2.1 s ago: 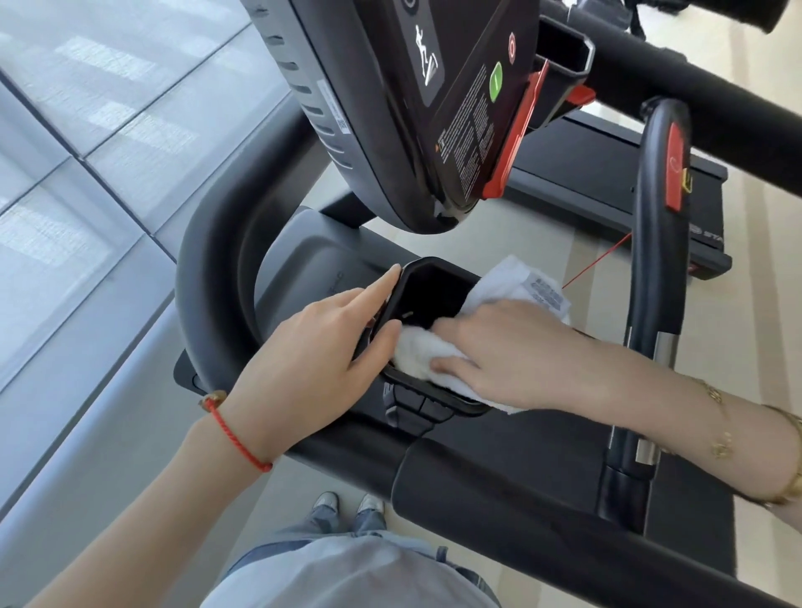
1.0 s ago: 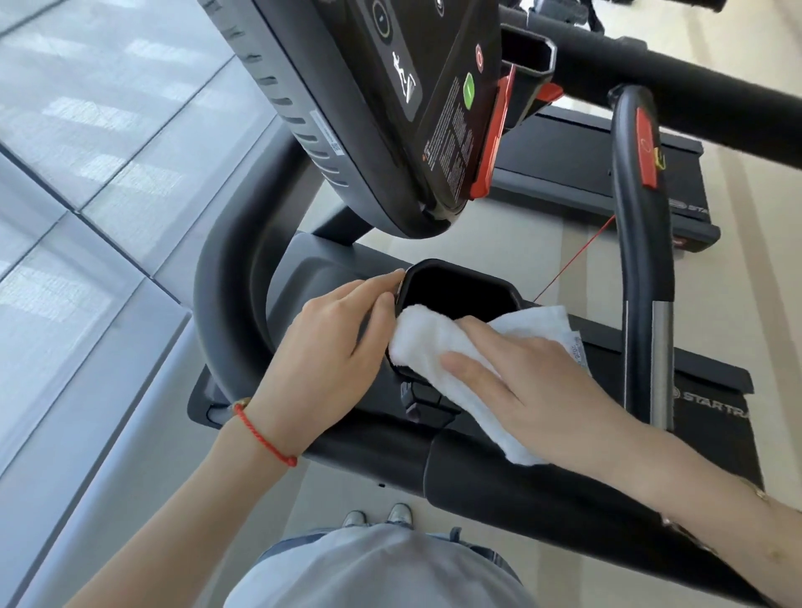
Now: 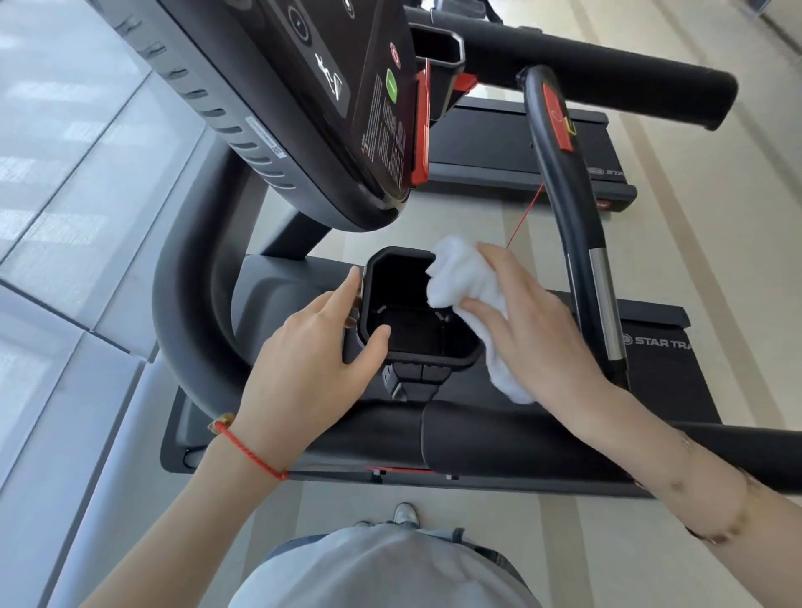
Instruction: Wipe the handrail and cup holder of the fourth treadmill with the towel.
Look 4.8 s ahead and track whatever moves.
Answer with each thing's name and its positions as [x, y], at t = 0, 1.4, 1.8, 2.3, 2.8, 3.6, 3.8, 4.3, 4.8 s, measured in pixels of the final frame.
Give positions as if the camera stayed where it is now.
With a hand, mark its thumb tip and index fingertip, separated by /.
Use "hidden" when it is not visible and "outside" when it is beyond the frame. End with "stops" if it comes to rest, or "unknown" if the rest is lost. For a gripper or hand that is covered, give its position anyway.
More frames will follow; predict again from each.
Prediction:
white towel: [474, 295] [458, 287] [458, 278] [433, 324] [436, 298] [435, 324] [438, 349] [414, 360] [461, 340]
left hand: [388, 327]/[362, 259] [382, 325]/[366, 264] [384, 327]/[368, 266] [372, 318]/[370, 266] [355, 317]/[365, 267] [350, 315]/[363, 266] [345, 309]/[366, 266] [348, 309]/[365, 268] [363, 314]/[369, 266]
right hand: [468, 297]/[472, 248] [448, 276]/[445, 240] [447, 267]/[449, 235] [452, 336]/[420, 298] [411, 323]/[424, 332] [395, 313]/[445, 320] [412, 336]/[440, 358] [394, 371]/[405, 353] [494, 343]/[469, 325]

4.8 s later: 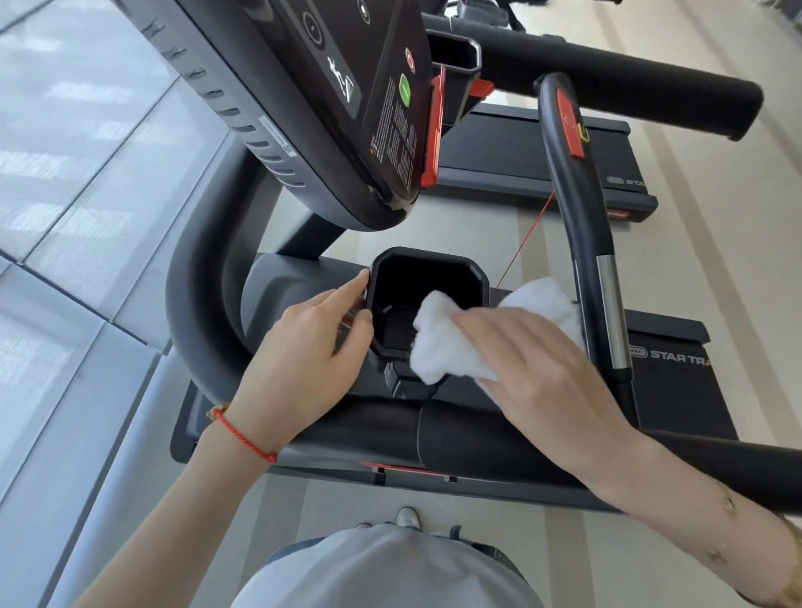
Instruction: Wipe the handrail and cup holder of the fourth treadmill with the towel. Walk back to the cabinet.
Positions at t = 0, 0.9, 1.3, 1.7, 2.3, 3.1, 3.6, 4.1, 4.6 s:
white towel: [461, 341] [450, 274] [455, 276] [428, 321] [466, 301] [537, 381] outside outside outside
left hand: [365, 312]/[374, 265] [378, 324]/[373, 263] [376, 319]/[374, 265] [367, 323]/[372, 267] [373, 312]/[373, 262] [389, 364]/[397, 331] [570, 593]/[595, 565] outside outside
right hand: [495, 345]/[470, 326] [436, 262]/[436, 235] [440, 273]/[435, 246] [407, 330]/[401, 312] [439, 333]/[447, 346] [530, 378]/[538, 347] outside outside outside

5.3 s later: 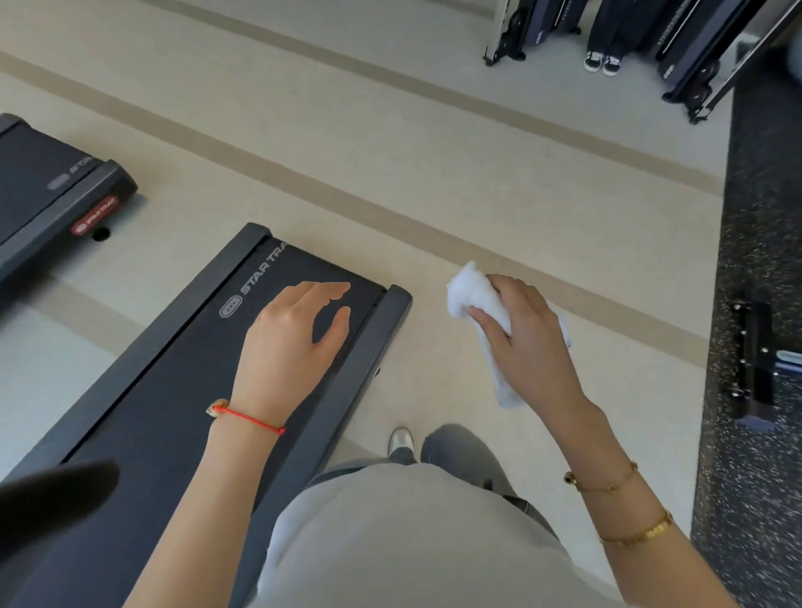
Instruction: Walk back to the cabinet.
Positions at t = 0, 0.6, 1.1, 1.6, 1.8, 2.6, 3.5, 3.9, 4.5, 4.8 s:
white towel: [489, 313] [504, 94] outside outside outside outside outside outside outside outside
left hand: [340, 311]/[343, 288] [403, 93]/[403, 82] [388, 4]/outside outside outside outside outside outside outside outside
right hand: [483, 308]/[479, 296] [498, 89]/[493, 83] outside outside outside outside outside outside outside outside

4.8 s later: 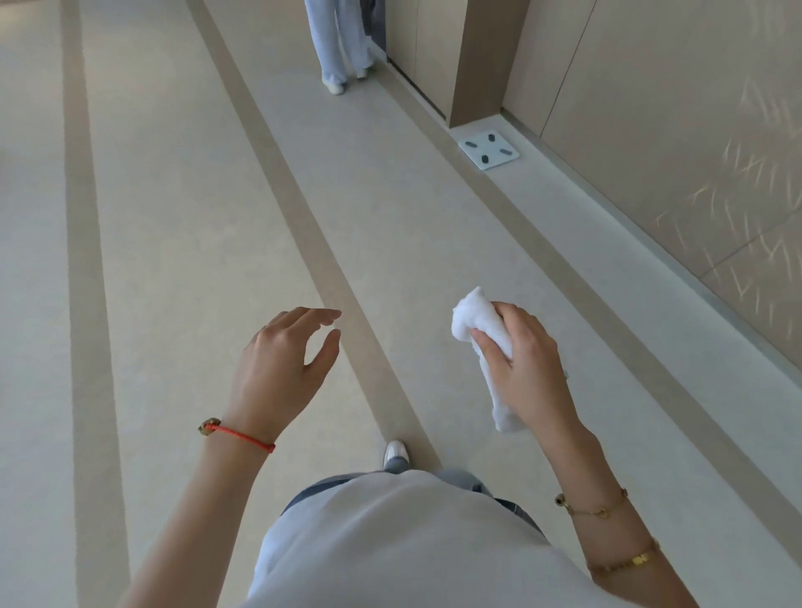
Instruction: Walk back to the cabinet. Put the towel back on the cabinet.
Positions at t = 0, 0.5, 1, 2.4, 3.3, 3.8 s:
white towel: [490, 338] [472, 165] [449, 39] outside outside outside
left hand: [330, 335]/[337, 320] [364, 150]/[368, 143] [368, 31]/[369, 26] outside outside outside
right hand: [485, 329]/[480, 321] [469, 158]/[468, 158] [446, 33]/[444, 36] outside outside outside

